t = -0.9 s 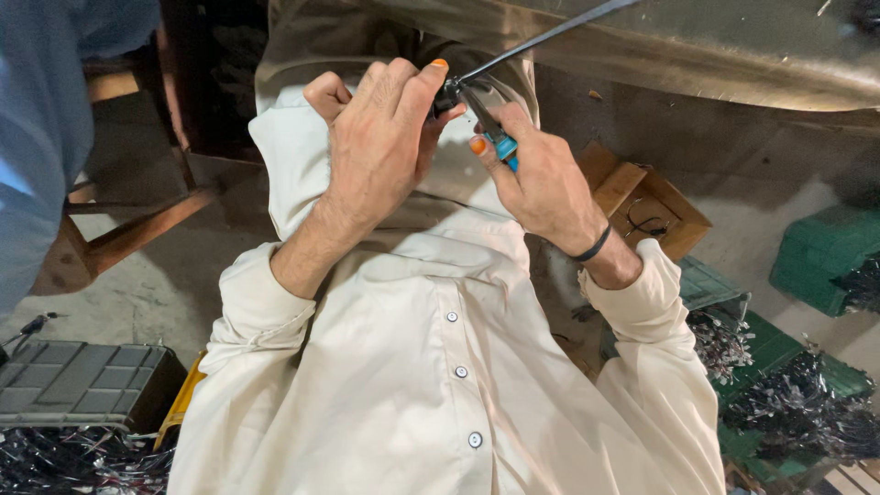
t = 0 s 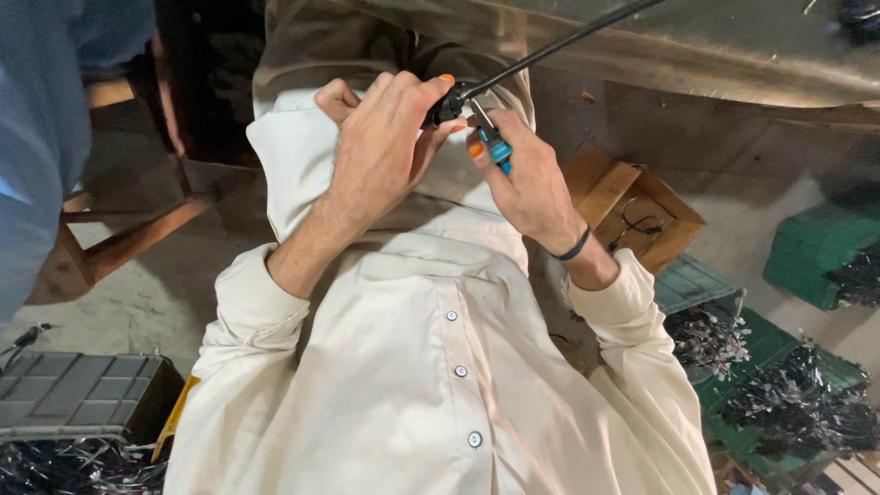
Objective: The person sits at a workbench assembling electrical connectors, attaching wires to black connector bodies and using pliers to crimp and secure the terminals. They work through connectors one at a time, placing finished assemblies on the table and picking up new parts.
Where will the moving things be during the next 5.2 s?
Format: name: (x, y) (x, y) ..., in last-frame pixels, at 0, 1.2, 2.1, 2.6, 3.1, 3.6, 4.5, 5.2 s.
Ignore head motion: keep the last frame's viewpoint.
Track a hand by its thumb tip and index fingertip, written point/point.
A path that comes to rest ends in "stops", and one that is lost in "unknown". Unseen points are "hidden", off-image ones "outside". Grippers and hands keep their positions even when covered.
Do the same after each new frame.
black connector with cable: (450, 102) (446, 123) (438, 126) (437, 133) (433, 127) (445, 160) (426, 121) (425, 123)
blue-handled needle-nose pliers: (492, 140) (492, 149) (492, 157) (491, 164) (490, 159) (499, 147) (486, 150) (493, 144)
left hand: (461, 122)/(446, 80) (457, 145)/(443, 103) (453, 142)/(431, 109) (451, 148)/(433, 116) (443, 148)/(431, 110) (457, 182)/(442, 140) (440, 135)/(418, 100) (441, 134)/(416, 101)
right hand: (476, 148)/(480, 120) (472, 147)/(477, 115) (475, 164)/(484, 131) (471, 168)/(483, 148) (469, 164)/(478, 136) (470, 122)/(490, 119) (481, 163)/(478, 124) (514, 155)/(498, 120)

